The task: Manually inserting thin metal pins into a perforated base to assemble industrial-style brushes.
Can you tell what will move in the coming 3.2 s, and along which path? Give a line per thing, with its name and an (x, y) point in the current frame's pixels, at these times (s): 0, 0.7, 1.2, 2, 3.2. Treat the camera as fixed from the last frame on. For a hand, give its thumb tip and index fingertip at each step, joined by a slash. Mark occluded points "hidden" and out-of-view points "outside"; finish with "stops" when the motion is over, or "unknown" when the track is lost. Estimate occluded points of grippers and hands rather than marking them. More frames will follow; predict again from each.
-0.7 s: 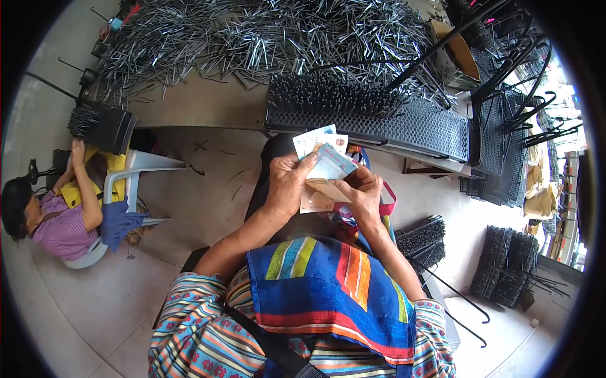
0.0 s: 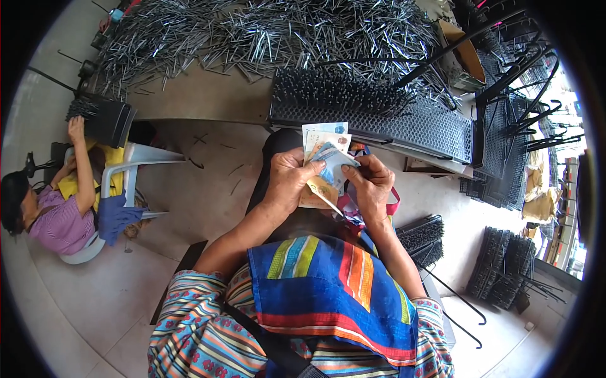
folded blue banknote: (334, 165) (323, 144) (306, 164) (185, 103) (162, 132)
brown 20-yuan banknote: (323, 192) (289, 161) (304, 146) (186, 132) (163, 161)
bunch of banknotes: (321, 151) (274, 152) (283, 168) (243, 169) (249, 177)
left hand: (323, 163)/(328, 155) (277, 155)/(284, 155) (278, 154)/(282, 147) (231, 167)/(242, 163) (236, 164)/(243, 162)
right hand: (345, 167)/(351, 163) (339, 146)/(342, 148) (321, 155)/(329, 162) (194, 98)/(200, 102) (168, 128)/(172, 134)

